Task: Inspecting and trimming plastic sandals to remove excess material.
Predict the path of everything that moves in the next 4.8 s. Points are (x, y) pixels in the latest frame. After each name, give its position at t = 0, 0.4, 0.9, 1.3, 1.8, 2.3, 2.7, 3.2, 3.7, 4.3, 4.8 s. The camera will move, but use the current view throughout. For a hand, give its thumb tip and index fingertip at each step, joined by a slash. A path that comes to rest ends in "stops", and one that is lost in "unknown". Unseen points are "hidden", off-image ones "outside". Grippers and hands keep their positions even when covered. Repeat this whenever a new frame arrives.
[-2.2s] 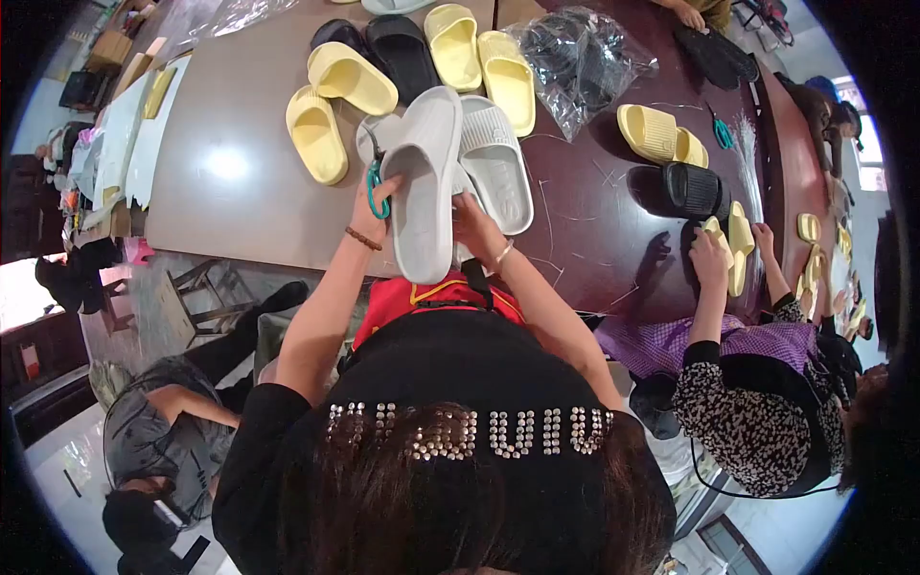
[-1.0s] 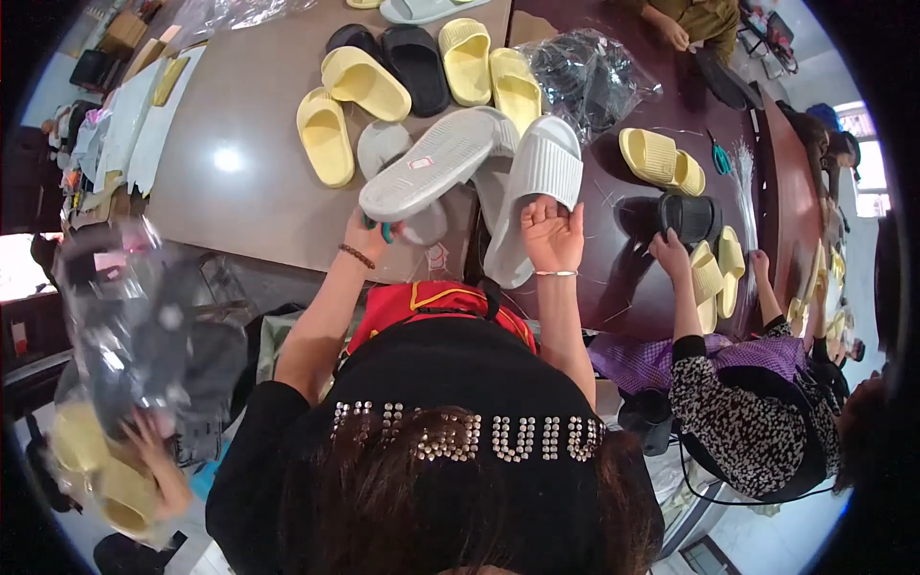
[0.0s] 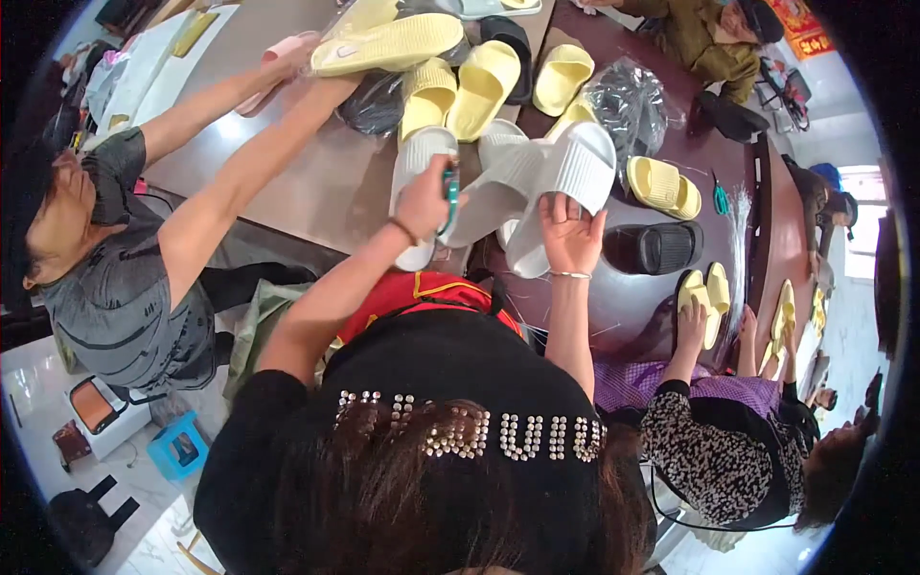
teal-handled scissors: (450, 194) (498, 174) (501, 194) (518, 190) (571, 238) (554, 217) (532, 221) (482, 155) (505, 166) (486, 155) (479, 201)
light grey sandal: (420, 190) (460, 174) stops
light grey sandal: (565, 190) (559, 229) (562, 232) (574, 232) (598, 246) (563, 254) (555, 243) (586, 227) (574, 228) (592, 222) (620, 242)
light grey sandal: (496, 191) (514, 195) (520, 208) (532, 206) (541, 201) (510, 209) (506, 205) (526, 249) (552, 261) (561, 251) (594, 237)
left hand: (466, 197)/(452, 166) (490, 184)/(493, 163) (500, 196)/(501, 173) (514, 203)/(514, 181) (588, 233)/(592, 220) (569, 216)/(568, 206) (549, 217)/(551, 207) (493, 159)/(505, 133) (501, 162)/(538, 153) (487, 168)/(515, 146) (489, 210)/(499, 184)
right hand: (608, 214)/(594, 196) (605, 248)/(596, 226) (587, 241)/(573, 229) (557, 223)/(565, 230) (561, 248)/(583, 231) (545, 247)/(550, 258) (527, 240)/(542, 246) (552, 257)/(564, 243) (543, 269)/(546, 253) (553, 260)/(562, 242) (587, 261)/(598, 250)

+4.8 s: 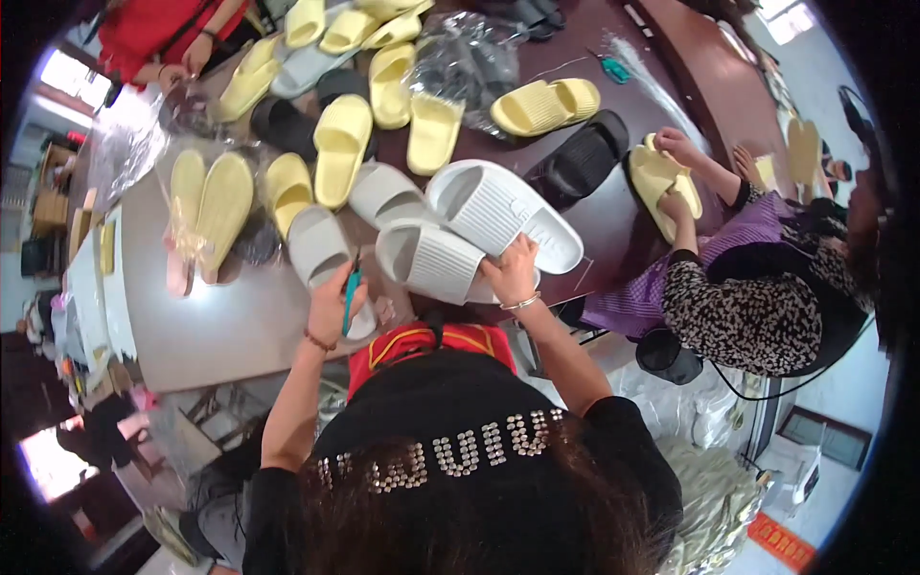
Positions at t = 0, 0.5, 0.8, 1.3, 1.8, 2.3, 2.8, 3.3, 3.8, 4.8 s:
teal-handled scissors: (351, 287) (333, 303) (318, 321) (327, 291) (328, 282) (312, 293) (347, 240) (346, 262) (379, 318) (314, 276)
light grey sandal: (322, 259) (322, 259) (322, 259) (322, 279) (314, 279) (365, 254) (378, 254) (374, 258) (370, 256) (364, 264)
light grey sandal: (503, 216) (615, 64) (572, 92) stops
light grey sandal: (441, 263) (652, 127) (593, 100) stops
light grey sandal: (388, 198) (388, 198) (388, 198) (389, 221) (378, 246) (415, 216) (436, 231) (431, 233) (438, 235) (427, 250)
left hand: (363, 288)/(357, 259) (341, 305)/(331, 284) (329, 314)/(314, 298) (335, 294)/(314, 282) (338, 286)/(316, 267) (320, 294)/(297, 273) (354, 249)/(334, 228) (356, 270)/(338, 248) (384, 323)/(376, 297) (327, 275)/(317, 258)
right hand: (484, 257)/(487, 239) (643, 82)/(643, 79) (527, 81)/(524, 79) (362, 259)/(375, 236) (350, 279)/(358, 260) (388, 259)/(394, 252) (400, 253)/(418, 250) (400, 255)/(418, 252) (411, 276)/(413, 266) (504, 324)/(514, 322)

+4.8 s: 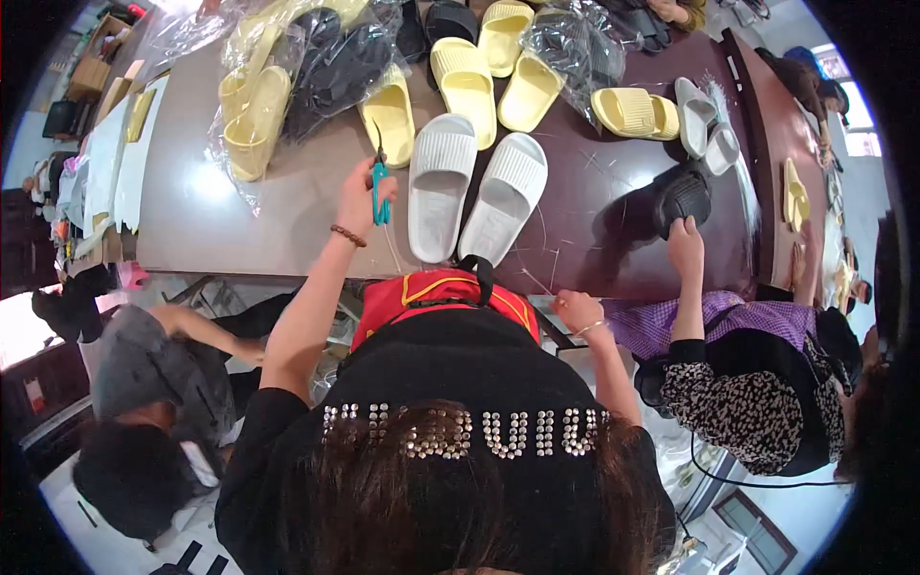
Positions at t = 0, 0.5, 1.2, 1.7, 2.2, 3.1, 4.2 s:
teal-handled scissors: (379, 180) (442, 132) (371, 136) (299, 187) (356, 193) (424, 230) (403, 211)
light grey sandal: (438, 187) (440, 195) (402, 169) (394, 159) (409, 179) (489, 197) (672, 182)
light grey sandal: (503, 198) (503, 198) (502, 197) (532, 121) (499, 159) (547, 147) (702, 174)
left hand: (396, 182)/(389, 163) (434, 143)/(436, 115) (385, 156)/(386, 117) (319, 172)/(306, 151) (373, 184)/(362, 161) (440, 224)/(446, 210) (419, 221)/(412, 188)
right hand: (547, 299)/(554, 301) (509, 244)/(512, 252) (525, 170)/(538, 158) (595, 133)/(593, 142) (544, 164)/(548, 170) (534, 192)/(539, 181) (701, 196)/(683, 180)

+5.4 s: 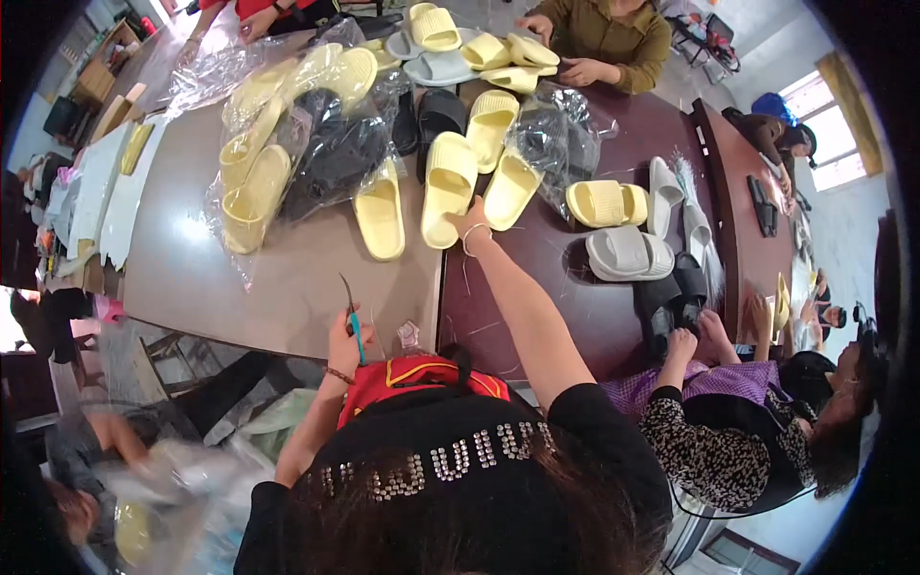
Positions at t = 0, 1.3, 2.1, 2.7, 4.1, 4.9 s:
teal-handled scissors: (354, 322) (389, 270) (429, 299) (428, 266) (407, 264) (421, 269)
yellow sandal: (448, 188) (497, 301) (472, 269) (502, 264) (487, 300) (492, 297)
yellow sandal: (378, 207) (428, 267) (431, 268) (454, 287) (441, 281) (449, 292)
left hand: (370, 328)/(359, 304) (385, 274)/(385, 254) (433, 301)/(424, 279) (425, 275)/(417, 250) (410, 270)/(396, 246) (423, 275)/(416, 252)
right hand: (450, 210)/(468, 199) (490, 298)/(500, 283) (457, 268)/(468, 269) (488, 270)/(501, 274) (477, 305)/(483, 306) (465, 300)/(491, 301)

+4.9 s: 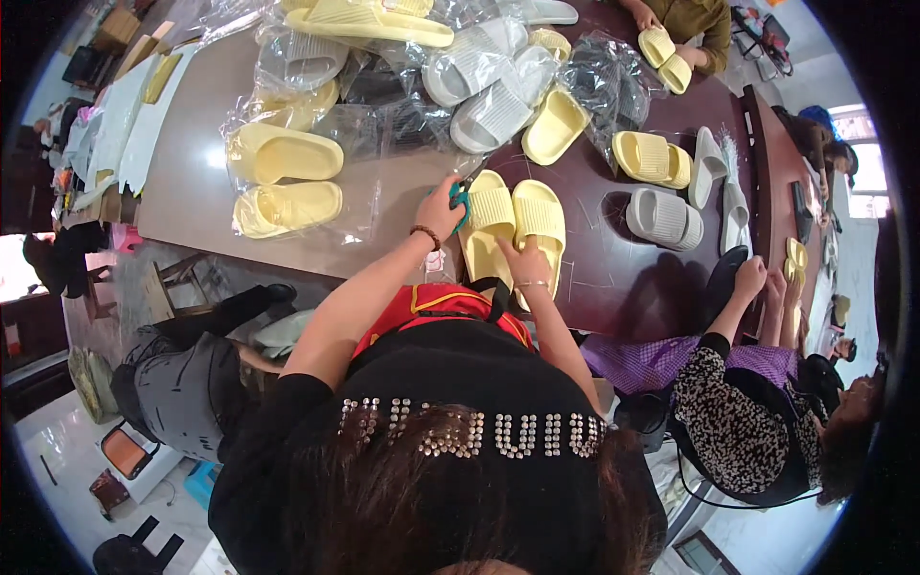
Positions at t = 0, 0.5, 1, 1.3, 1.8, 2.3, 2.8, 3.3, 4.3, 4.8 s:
teal-handled scissors: (460, 200) (447, 197) (435, 224) (442, 230) (453, 209) (439, 188) (409, 233) (409, 254) (309, 226) (244, 26)
yellow sandal: (538, 236) (567, 229) (580, 224) (578, 230) (549, 243) (556, 229) (593, 205) (738, 170) (736, 69) (736, 69)
yellow sandal: (487, 227) (511, 230) (503, 252) (502, 259) (473, 284) (476, 272) (597, 230) (708, 188) (678, 180) (678, 180)
yellow sandal: (369, 23) (369, 23) (369, 23) (369, 23) (369, 23) (369, 23) (369, 23) (369, 23) outside (401, 24)
yellow sandal: outside outside outside outside outside outside outside outside (380, 47) (390, 69)
clear plastic bag: (367, 23) (367, 23) (367, 23) (367, 23) (367, 23) (367, 23) (367, 23) (367, 23) (369, 37) (358, 54)
left hand: (461, 205)/(457, 181) (461, 207)/(450, 177) (438, 226)/(464, 193) (439, 237)/(463, 206) (444, 212)/(501, 182) (439, 201)/(487, 171) (422, 231)/(418, 214) (421, 254)/(417, 233) (322, 213)/(307, 194) (251, 13)/(213, 14)
right hand: (502, 239)/(526, 246) (532, 241)/(546, 242) (544, 261)/(562, 233) (545, 261)/(563, 232) (525, 273)/(527, 232) (535, 262)/(527, 230) (583, 215)/(579, 232) (721, 178)/(714, 178) (407, 87)/(412, 82) (437, 77)/(431, 75)

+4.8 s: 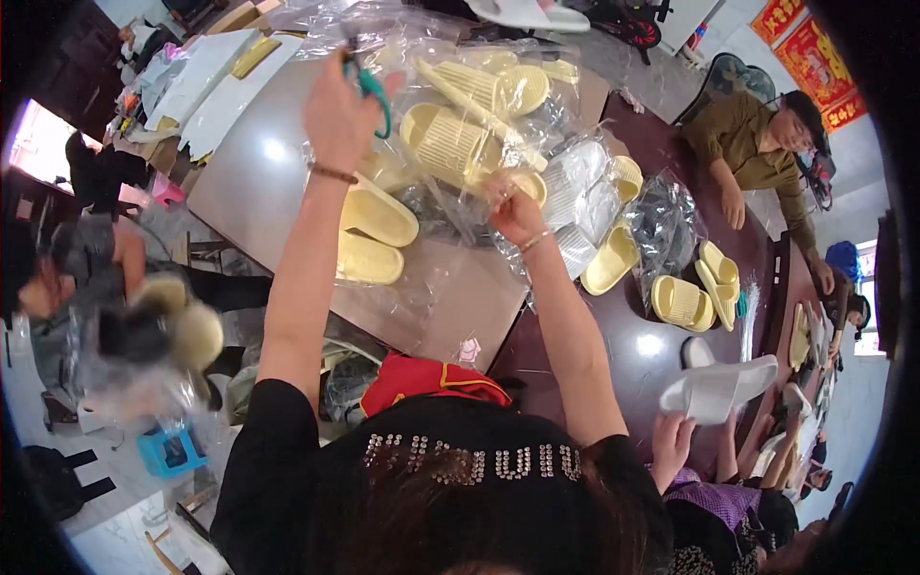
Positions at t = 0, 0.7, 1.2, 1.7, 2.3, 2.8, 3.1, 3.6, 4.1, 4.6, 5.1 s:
teal-handled scissors: (368, 86) (340, 87) (289, 30) (318, 56) (496, 309) (505, 298) (521, 337) (564, 321) (550, 310) (484, 304) (482, 313)
yellow sandal: (482, 112) (491, 123) (612, 278) (536, 299) (540, 298) (549, 314) (563, 318) (586, 328) (592, 328) (599, 326) (600, 331)
yellow sandal: (463, 152) (485, 186) (543, 334) (502, 333) (507, 341) (498, 331) (502, 295) (521, 295) (527, 321) (524, 320) (518, 334)
clear plastic bag: (438, 129) (429, 126) (377, 77) (369, 73) hidden hidden hidden hidden hidden hidden hidden
left hand: (378, 77)/(344, 60) (344, 97)/(336, 73) (304, 39)/(289, 24) (342, 58)/(334, 39) (501, 323)/(499, 297) (512, 302)/(512, 282) (538, 339)/(536, 330) (581, 319)/(582, 314) (564, 321)/(561, 306) (483, 298)/(509, 265) (482, 308)/(508, 283)
right hand: (505, 180)/(500, 175) (502, 157)/(520, 130) (581, 333)/(600, 313) (535, 330)/(558, 322) (537, 315)/(546, 320) (528, 336)/(537, 324) (537, 333)/(553, 316) (571, 333)/(592, 322) (595, 343)/(602, 327) (576, 345)/(590, 331) (576, 361)/(582, 342)

